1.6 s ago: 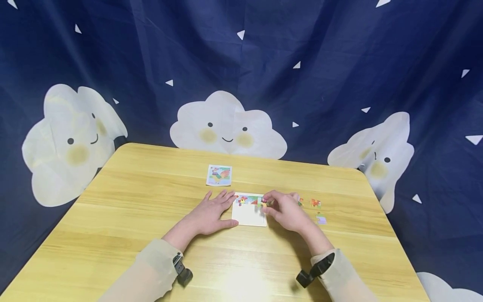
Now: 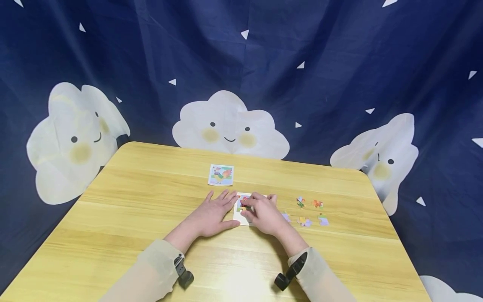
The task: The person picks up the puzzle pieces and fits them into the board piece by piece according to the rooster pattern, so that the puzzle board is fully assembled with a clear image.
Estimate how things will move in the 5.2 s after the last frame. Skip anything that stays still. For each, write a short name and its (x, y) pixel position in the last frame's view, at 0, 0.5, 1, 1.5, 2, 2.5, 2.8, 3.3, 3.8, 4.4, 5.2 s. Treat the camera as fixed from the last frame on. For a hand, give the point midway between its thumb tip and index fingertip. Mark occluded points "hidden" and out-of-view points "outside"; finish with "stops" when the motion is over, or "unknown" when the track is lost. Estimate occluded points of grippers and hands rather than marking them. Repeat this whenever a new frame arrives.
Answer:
green and blue rooster body puzzle piece: (300, 202) (300, 202) (300, 202) (300, 202) (300, 202) (301, 202) (301, 202) (301, 201) (302, 200) (297, 200) (290, 200)
right hand: (239, 209) (240, 209) (241, 211) (243, 210) (256, 210) (277, 207) (289, 205) (299, 202) (299, 201) (297, 201) (290, 200)

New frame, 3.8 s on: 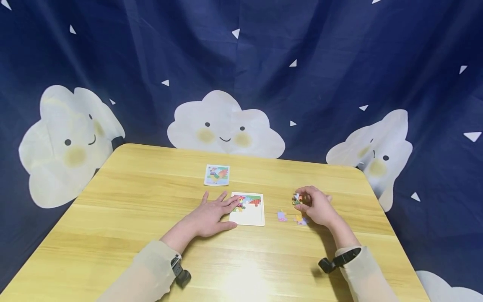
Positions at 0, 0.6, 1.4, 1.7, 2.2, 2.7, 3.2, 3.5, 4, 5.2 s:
green and blue rooster body puzzle piece: (297, 199) (293, 198) (286, 198) (276, 200) (262, 201) (249, 203) (245, 205) (245, 205) (247, 208) (248, 209)
right hand: (295, 200) (293, 199) (285, 198) (276, 201) (262, 204) (250, 206) (246, 208) (246, 208) (246, 207) (263, 203)

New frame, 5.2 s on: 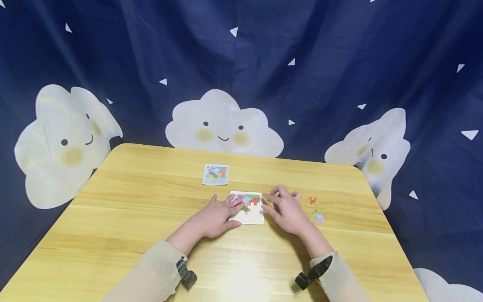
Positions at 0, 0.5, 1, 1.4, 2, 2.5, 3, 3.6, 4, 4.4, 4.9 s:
orange rooster tail puzzle piece: (313, 200) (313, 200) (312, 200) (311, 200) (310, 203) (295, 199) (271, 203) (258, 205) (254, 206) stops
right hand: (261, 202) (296, 199) (311, 201) (311, 202) (309, 204) (294, 201) (270, 205) (259, 208) (253, 208) stops

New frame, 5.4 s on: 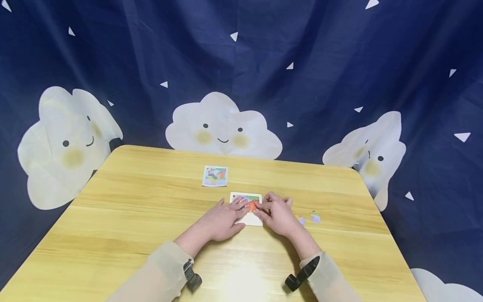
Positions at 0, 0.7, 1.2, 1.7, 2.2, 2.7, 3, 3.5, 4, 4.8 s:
lavender corner puzzle piece: (279, 216) (279, 216) (279, 216) (279, 216) (279, 216) (280, 215) (279, 215) (275, 214) (264, 210) (246, 211)
right hand: (253, 210) (254, 209) (253, 210) (262, 199) (276, 215) (277, 216) (277, 217) (274, 214) (263, 211) (245, 212)

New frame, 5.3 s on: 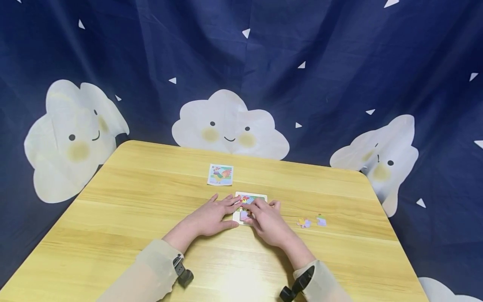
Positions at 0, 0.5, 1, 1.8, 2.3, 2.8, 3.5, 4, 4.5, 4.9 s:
right hand: (242, 214) (237, 215) (238, 216) (238, 216) (242, 215) (269, 216) (301, 225) stops

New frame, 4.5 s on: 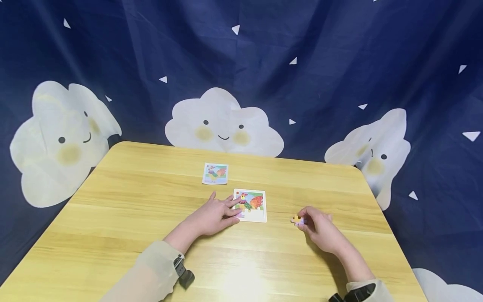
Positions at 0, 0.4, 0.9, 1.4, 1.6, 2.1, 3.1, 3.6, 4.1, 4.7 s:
yellow and lavender puzzle piece: (297, 221) (298, 221) (283, 215) (262, 214) (258, 214) (250, 213) stops
right hand: (297, 224) (296, 223) (281, 216) (260, 217) (255, 215) (248, 214) stops

